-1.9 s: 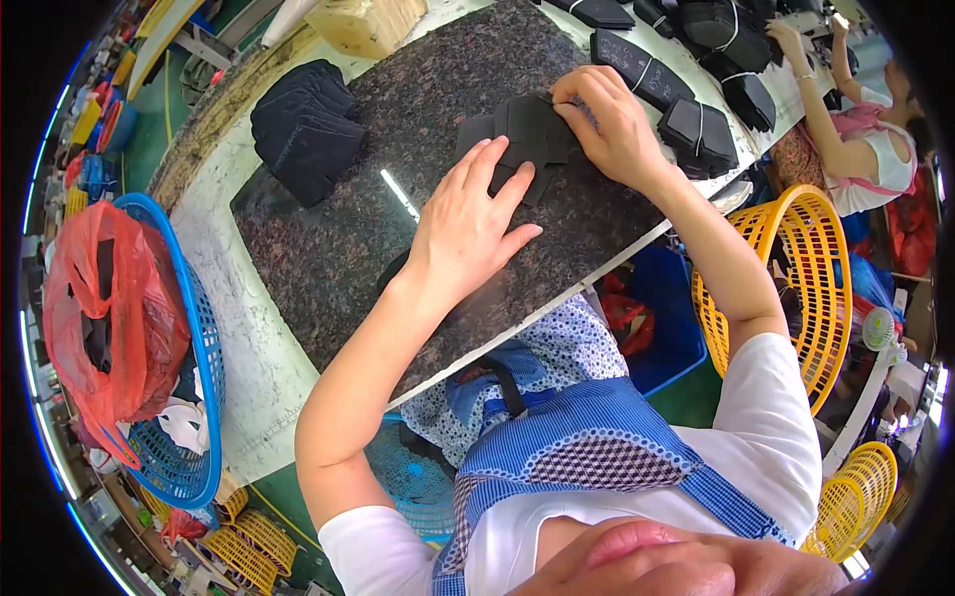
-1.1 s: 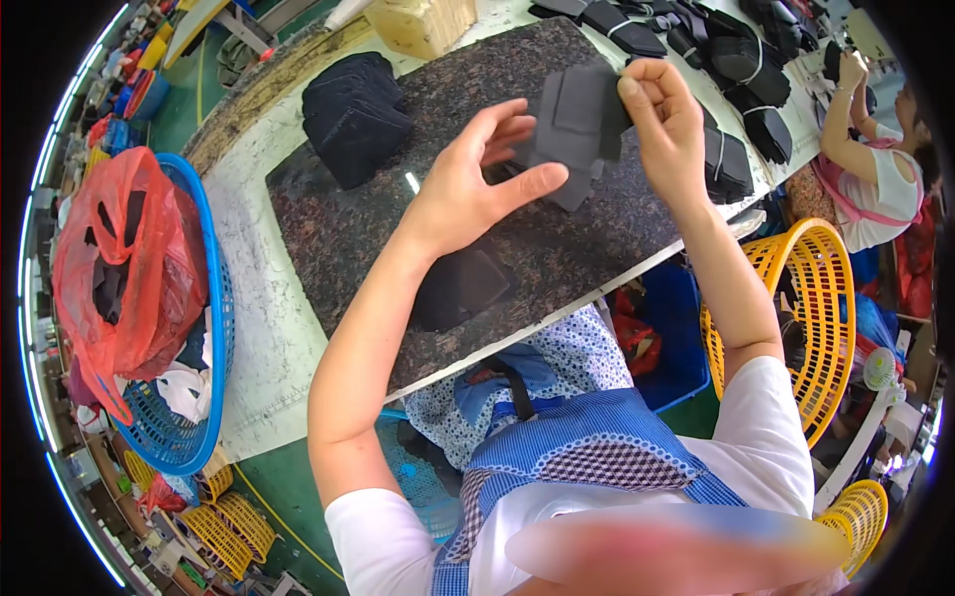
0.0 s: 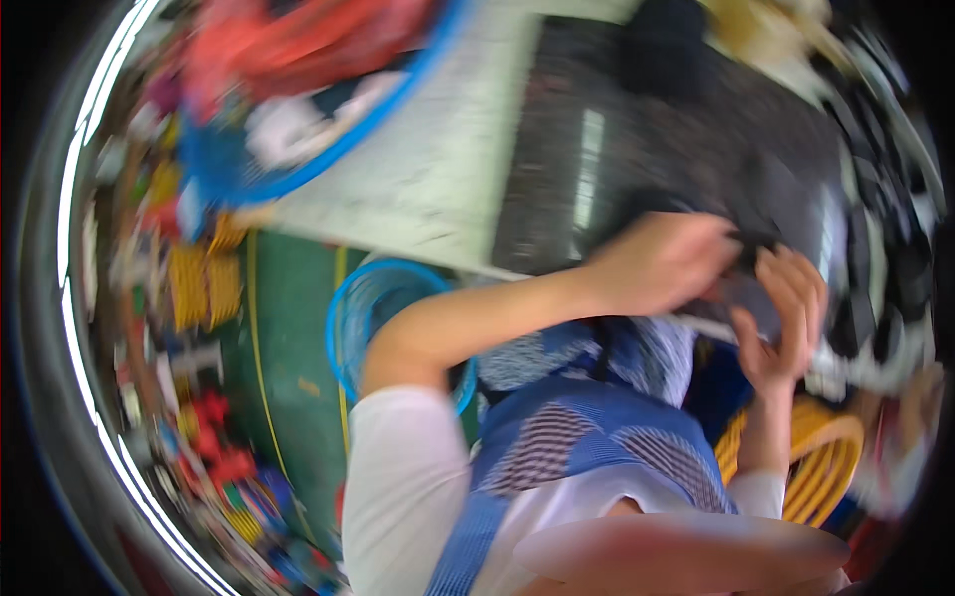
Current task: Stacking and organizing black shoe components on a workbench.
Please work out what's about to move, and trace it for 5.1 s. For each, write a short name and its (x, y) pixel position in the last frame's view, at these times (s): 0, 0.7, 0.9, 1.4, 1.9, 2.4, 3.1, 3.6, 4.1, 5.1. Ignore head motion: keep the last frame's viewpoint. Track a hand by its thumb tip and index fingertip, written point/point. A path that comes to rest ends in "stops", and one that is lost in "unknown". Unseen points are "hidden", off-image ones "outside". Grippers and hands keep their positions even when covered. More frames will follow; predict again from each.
fanned stack of black fabric pieces: (662, 48) (662, 48) (662, 48) (662, 48) (652, 89) stops
gray notched reinforcement piece: (751, 283) (673, 237) (677, 235) (679, 240) (679, 240) (679, 240) (679, 240) (679, 240) (679, 240) hidden
black fabric shoe piece: hidden hidden hidden hidden hidden hidden (640, 137) (641, 137) (655, 164) hidden
left hand: (743, 262)/(736, 268) (660, 239)/(620, 245) (660, 242)/(622, 239) (661, 182)/(674, 113) (666, 113)/(620, 31) (593, 117)/(569, 73) (612, 105)/(623, 96) (603, 107)/(631, 100) (588, 101)/(630, 90) (731, 274)/(756, 229)
right hand: (747, 305)/(783, 270) (691, 249)/(702, 275) (692, 249)/(704, 273) (743, 116)/(757, 101) (670, 30)/(684, 24) (663, 154)/(665, 133) (664, 128)/(670, 111) (664, 120)/(665, 110) (702, 172)/(705, 167) (784, 198)/(789, 161)

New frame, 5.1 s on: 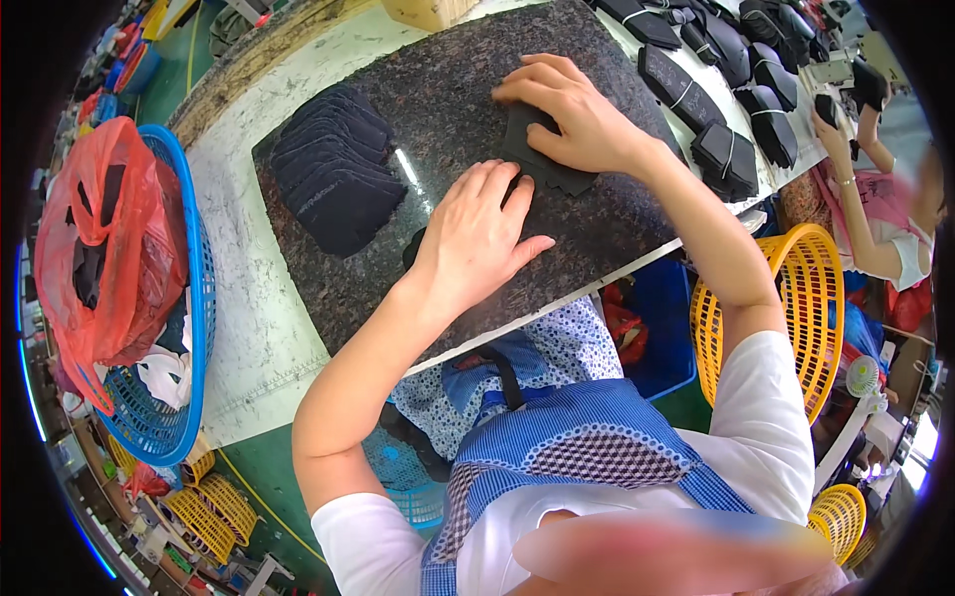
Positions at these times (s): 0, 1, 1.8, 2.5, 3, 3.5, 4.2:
gray notched reinforcement piece: hidden (492, 219) (451, 198) (497, 326) (467, 267) (468, 275) hidden
black fabric shoe piece: hidden hidden hidden hidden hidden (349, 215) (451, 244)
left hand: (541, 238)/(528, 180) (459, 218)/(460, 192) (407, 212)/(418, 215) (477, 345)/(464, 353) (454, 280)/(429, 298) (455, 334)/(428, 285) (482, 336)/(474, 296)
right hand: (535, 125)/(510, 90) (528, 173)/(518, 191) (492, 261)/(481, 249) (524, 319)/(542, 321) (495, 259)/(527, 259) (394, 206)/(367, 199) (538, 209)/(530, 182)

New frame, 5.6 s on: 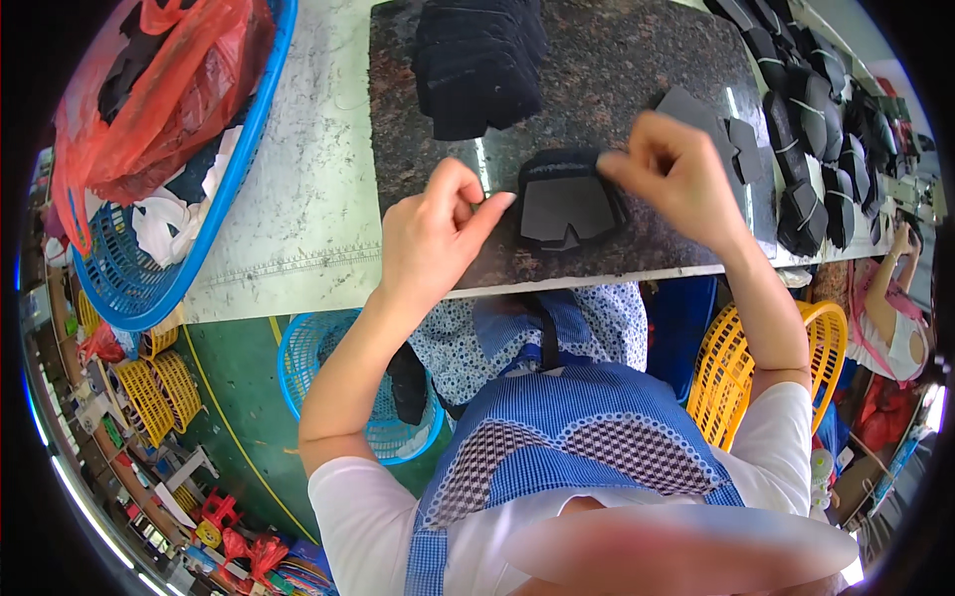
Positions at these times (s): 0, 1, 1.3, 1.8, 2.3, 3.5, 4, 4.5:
black fabric shoe piece: hidden (576, 142) (576, 166) (598, 201) (598, 201) (598, 201) hidden hidden
black fabric shoe piece: hidden hidden hidden (491, 75) (500, 119) (500, 119) (512, 131) (580, 166)
gray notched reinforcement piece: (743, 149) (743, 149) (743, 149) (744, 148) (744, 147) (563, 201) (571, 204) hidden
left hand: (511, 197)/(481, 199) (536, 144)/(506, 84) (579, 198)/(546, 122) (551, 220)/(556, 204) (540, 243)/(547, 213) (544, 205)/(510, 215) (491, 160)/(455, 126) (664, 245)/(676, 189)
right hand: (601, 169)/(636, 169) (626, 163)/(628, 142) (619, 155)/(609, 149) (603, 97)/(593, 80) (745, 166)/(767, 164) (598, 221)/(628, 238) (566, 158)/(602, 155) (691, 120)/(702, 94)

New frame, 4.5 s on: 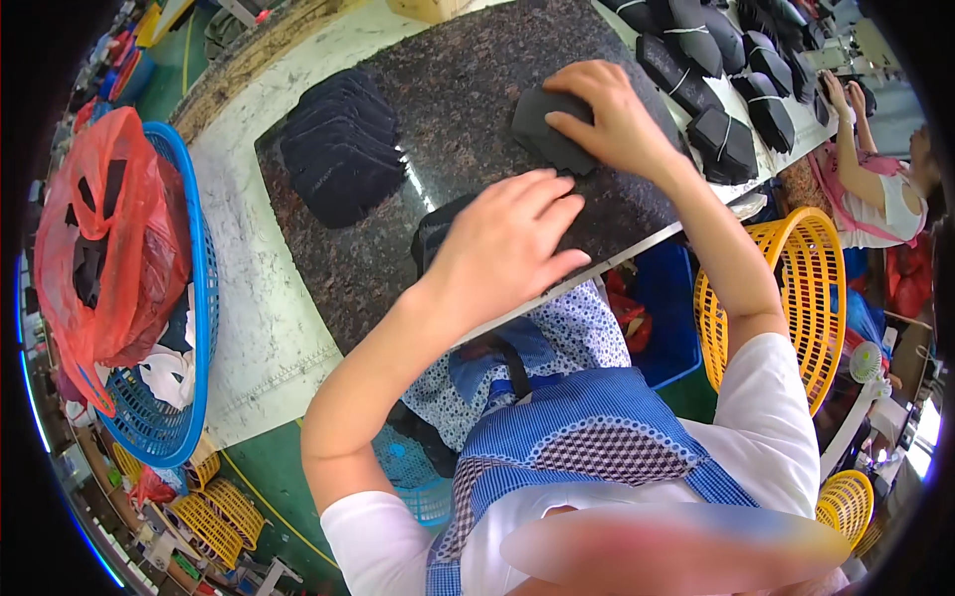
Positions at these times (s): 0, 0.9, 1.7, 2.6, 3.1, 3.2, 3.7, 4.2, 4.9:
layered stack of black and gray pieces: (439, 235) (439, 235) (439, 235) (439, 235) (439, 235) (439, 235) (439, 235) (439, 235) (467, 246)
black fabric shoe piece: (443, 228) (474, 265) (474, 265) (474, 265) (474, 265) (474, 265) (474, 265) (474, 265) hidden
gray notched reinforcement piece: (549, 122) (623, 58) (414, 158) (428, 189) (365, 302) (348, 351) (504, 311) (481, 259) hidden
gray notched reinforcement piece: hidden hidden hidden hidden (526, 152) (550, 133) (539, 139) stops
left hand: (572, 251)/(562, 194) (570, 219)/(544, 138) (444, 189)/(439, 199) (459, 213)/(447, 220) (323, 301)/(338, 316) (286, 353)/(320, 361) (488, 332)/(471, 342) (462, 274)/(445, 277) (477, 283)/(399, 190)
right hand: (563, 115)/(564, 84) (657, 52)/(654, 45) (472, 187)/(459, 167) (479, 213)/(480, 199) (570, 141)/(571, 133) (603, 123)/(603, 112) (539, 304)/(556, 310) (520, 252)/(528, 243) (494, 268)/(464, 198)

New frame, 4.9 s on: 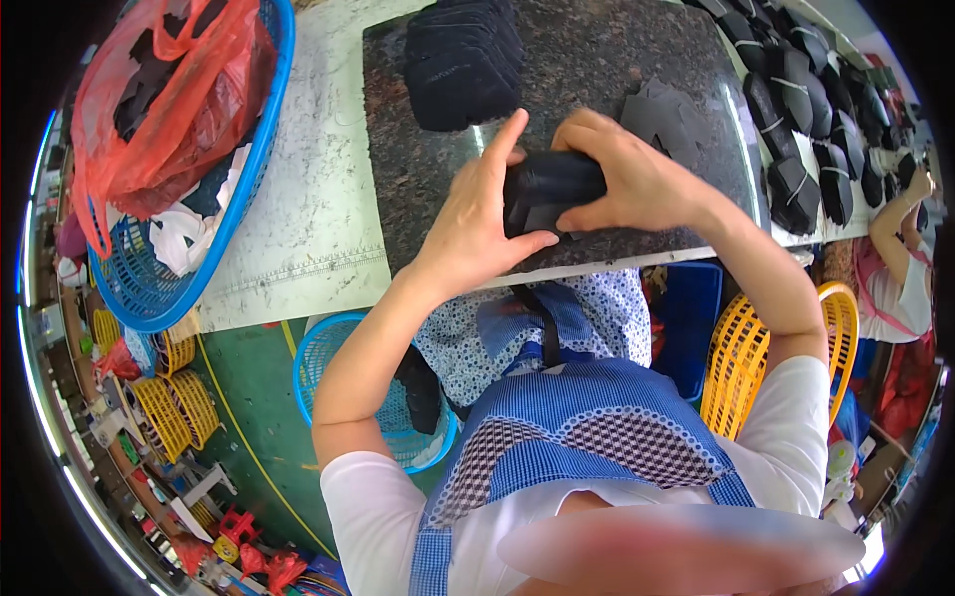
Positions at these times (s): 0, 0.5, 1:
layered stack of black and gray pieces: (555, 191) (452, 273) (356, 416)
left hand: (548, 232)/(513, 112) (548, 258)/(461, 176) (382, 399)/(376, 400)
right hand: (572, 221)/(564, 146) (493, 195)/(511, 188) (421, 278)/(412, 265)

